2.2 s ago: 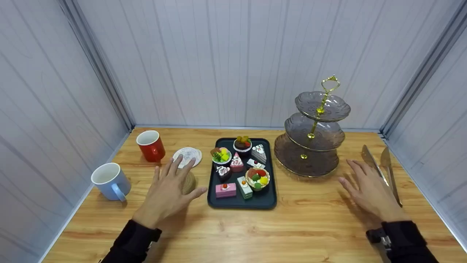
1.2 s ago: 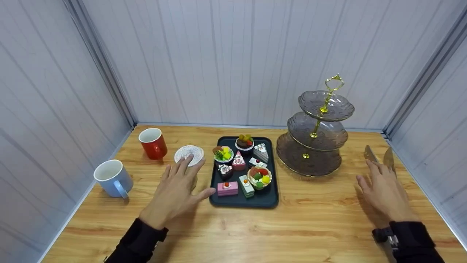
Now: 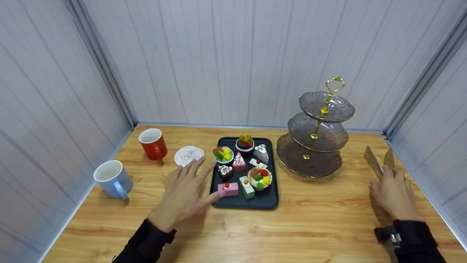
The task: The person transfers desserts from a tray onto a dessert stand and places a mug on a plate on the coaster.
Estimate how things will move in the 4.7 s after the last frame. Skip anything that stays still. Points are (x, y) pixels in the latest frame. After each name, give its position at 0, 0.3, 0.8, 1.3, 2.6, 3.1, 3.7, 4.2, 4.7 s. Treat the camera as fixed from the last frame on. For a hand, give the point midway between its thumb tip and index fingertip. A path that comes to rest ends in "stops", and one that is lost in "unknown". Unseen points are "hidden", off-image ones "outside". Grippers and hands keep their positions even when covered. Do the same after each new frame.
metal serving tongs: (384, 168) (384, 168) (382, 168) (380, 168) (379, 168) (377, 167) (370, 167) (366, 168) (362, 171)
left hand: (217, 175) (218, 175) (220, 177) (223, 178) (228, 178) (231, 180) (233, 179) (235, 179) (239, 179)
right hand: (377, 172) (382, 172) (385, 172) (384, 172) (387, 172) (381, 172) (376, 171) (372, 173) (367, 176)

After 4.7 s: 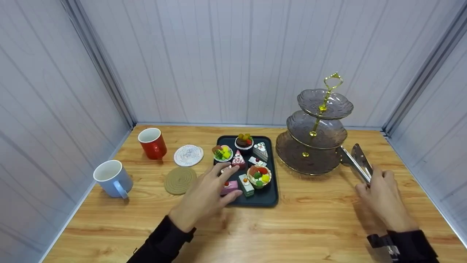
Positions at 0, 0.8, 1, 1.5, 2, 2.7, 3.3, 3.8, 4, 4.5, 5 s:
metal serving tongs: (360, 167) (352, 170) (349, 170) (341, 172) (333, 173) (326, 174) (319, 175) (316, 175) (313, 175) (309, 175) (306, 174)
left hand: (238, 177) (242, 178) (243, 178) (245, 178) (249, 177) (254, 178) (258, 178) (263, 178) (264, 178) (267, 177) (269, 176)
right hand: (366, 172) (356, 175) (353, 176) (346, 178) (339, 178) (332, 181) (327, 183) (323, 183) (321, 183) (317, 182) (314, 181)

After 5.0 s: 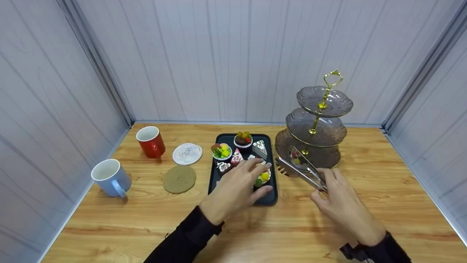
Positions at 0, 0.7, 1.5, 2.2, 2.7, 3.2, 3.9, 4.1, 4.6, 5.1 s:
metal serving tongs: (305, 172) (299, 169) (296, 169) (290, 170) (287, 170) (285, 172) (285, 173) (285, 174) (286, 177) (285, 180)
left hand: (269, 174) (262, 170) (245, 163) (228, 161) (217, 162) (211, 164) (210, 169) (209, 171) (209, 174) (209, 175)
right hand: (313, 179) (306, 175) (304, 174) (299, 175) (295, 175) (293, 176) (293, 179) (293, 179) (292, 181) (292, 183)

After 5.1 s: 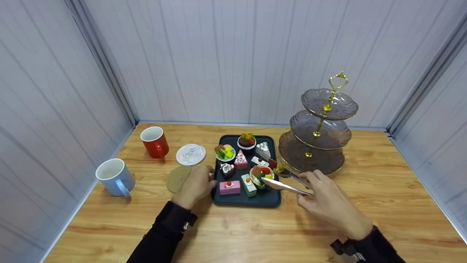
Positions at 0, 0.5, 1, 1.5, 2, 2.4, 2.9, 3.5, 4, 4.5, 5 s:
metal serving tongs: (289, 182) (289, 184) (289, 186) (287, 186) (285, 186) (283, 186) (282, 185) (281, 184) (279, 184) (279, 184) (275, 182)
round fruit tart: (261, 176) (261, 176) (261, 176) (261, 176) (261, 176) (261, 175) (260, 174) (257, 172) (255, 171) (253, 172) (249, 170)
right hand: (296, 185) (298, 187) (299, 187) (298, 188) (295, 190) (294, 191) (294, 191) (292, 191) (288, 192) (288, 191) (283, 188)

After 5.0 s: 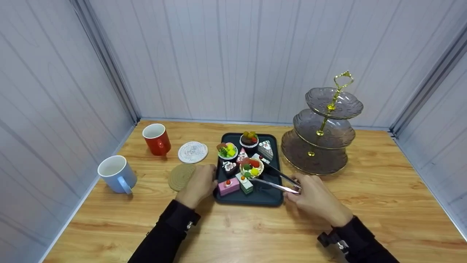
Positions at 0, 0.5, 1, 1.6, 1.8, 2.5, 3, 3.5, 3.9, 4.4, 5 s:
metal serving tongs: (277, 181) (276, 180) (278, 180) (282, 178) (285, 176) (293, 170) (302, 163) (309, 160) (309, 156) stops
round fruit tart: (252, 169) (253, 168) (254, 166) (258, 164) (261, 162) (270, 153) (282, 144) (291, 141) (294, 140) stops
right hand: (286, 187) (282, 187) (284, 189) (288, 188) (290, 186) (297, 178) (306, 171) (312, 168) (315, 168) stops

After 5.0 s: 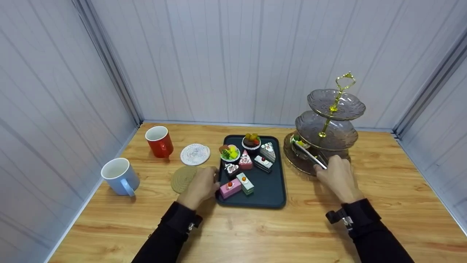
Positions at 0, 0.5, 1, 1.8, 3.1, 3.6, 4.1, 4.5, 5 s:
metal serving tongs: (312, 156) (312, 156) (315, 160) (319, 163) (297, 161) (287, 153) (277, 150) (272, 147) (268, 146)
right hand: (319, 167) (319, 170) (324, 173) (326, 176) (304, 170) (293, 157) (284, 152) (278, 150) (274, 148)

